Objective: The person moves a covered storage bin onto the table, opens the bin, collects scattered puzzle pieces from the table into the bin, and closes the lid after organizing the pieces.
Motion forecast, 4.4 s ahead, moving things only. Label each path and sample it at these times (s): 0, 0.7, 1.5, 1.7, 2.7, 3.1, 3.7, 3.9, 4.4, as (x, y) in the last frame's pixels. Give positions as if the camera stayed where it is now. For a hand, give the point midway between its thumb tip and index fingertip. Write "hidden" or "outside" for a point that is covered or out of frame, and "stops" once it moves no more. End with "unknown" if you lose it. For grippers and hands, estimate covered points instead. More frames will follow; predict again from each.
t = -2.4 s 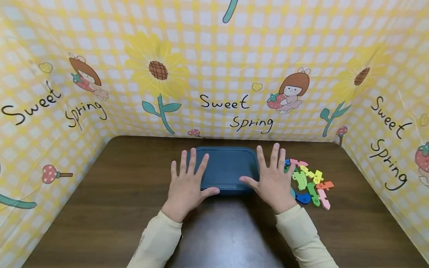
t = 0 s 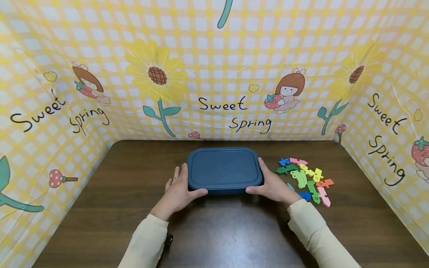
dark blue bin lid: (225, 168) (225, 168) (226, 165) (224, 163) (214, 155) (210, 154) (191, 153) (183, 153) (166, 156)
right hand: (245, 171) (245, 170) (246, 167) (246, 165) (239, 158) unknown

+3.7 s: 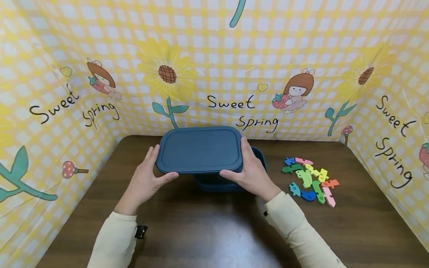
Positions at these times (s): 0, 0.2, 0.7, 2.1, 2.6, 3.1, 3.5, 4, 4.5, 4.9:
dark blue bin lid: (200, 150) (192, 149) (175, 152) (135, 168) (141, 171) (146, 177) (149, 180) (153, 175) stops
left hand: (162, 158) (153, 157) (136, 161) (95, 176) (104, 179) (113, 184) (118, 185) (124, 182) (167, 168) (194, 167)
right hand: (225, 152) (217, 151) (201, 153) (161, 170) (161, 173) (161, 180) (162, 186) (164, 185) (174, 201) (211, 213)

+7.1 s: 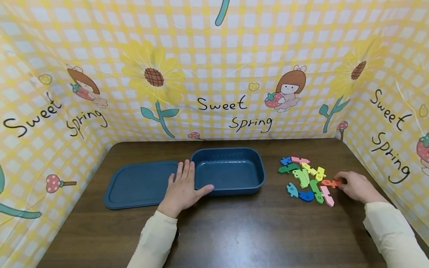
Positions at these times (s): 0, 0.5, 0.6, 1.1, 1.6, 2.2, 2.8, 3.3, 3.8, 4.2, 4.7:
orange puzzle piece: (331, 183) (332, 182) (332, 182) (328, 173) (308, 162) (287, 157) (268, 154) (255, 153) (241, 151) (232, 152) (221, 153)
right hand: (328, 182) (330, 184) (330, 184) (324, 177) (305, 166) (285, 160) (268, 157) (255, 155) (241, 152) (231, 153) (221, 154)

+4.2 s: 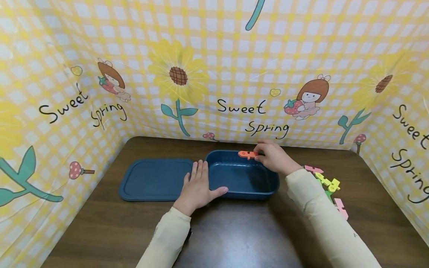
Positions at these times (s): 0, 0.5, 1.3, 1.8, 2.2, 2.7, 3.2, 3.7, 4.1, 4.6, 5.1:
orange puzzle piece: (248, 155) (237, 155) (227, 155) (223, 158) (222, 160) (221, 163) (220, 167) stops
right hand: (246, 156) (236, 156) (226, 157) (222, 159) (221, 161) (220, 164) (218, 164) (223, 148) (253, 146) (292, 165) (297, 174)

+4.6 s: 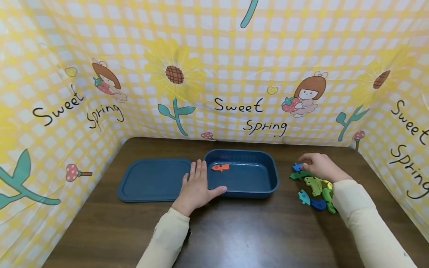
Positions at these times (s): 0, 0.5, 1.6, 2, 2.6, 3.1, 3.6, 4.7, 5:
small blue puzzle piece: (298, 167) (298, 167) (286, 167) (285, 166) (284, 163) (282, 159) (273, 157) (241, 155) (235, 155)
right hand: (291, 164) (296, 172) (279, 168) (276, 167) (276, 165) (274, 161) (265, 158) (234, 158) (229, 158)

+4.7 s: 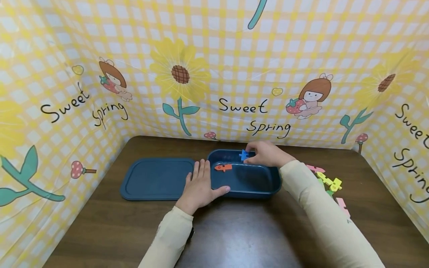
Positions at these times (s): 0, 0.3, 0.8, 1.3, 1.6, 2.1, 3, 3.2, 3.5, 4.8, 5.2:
small blue puzzle piece: (245, 156) (239, 155) (235, 156) (233, 160) (235, 166) (237, 169) stops
right hand: (237, 158) (232, 158) (228, 158) (227, 162) (228, 167) (230, 170) (239, 149) (254, 148) (274, 152) (322, 184) (319, 183)

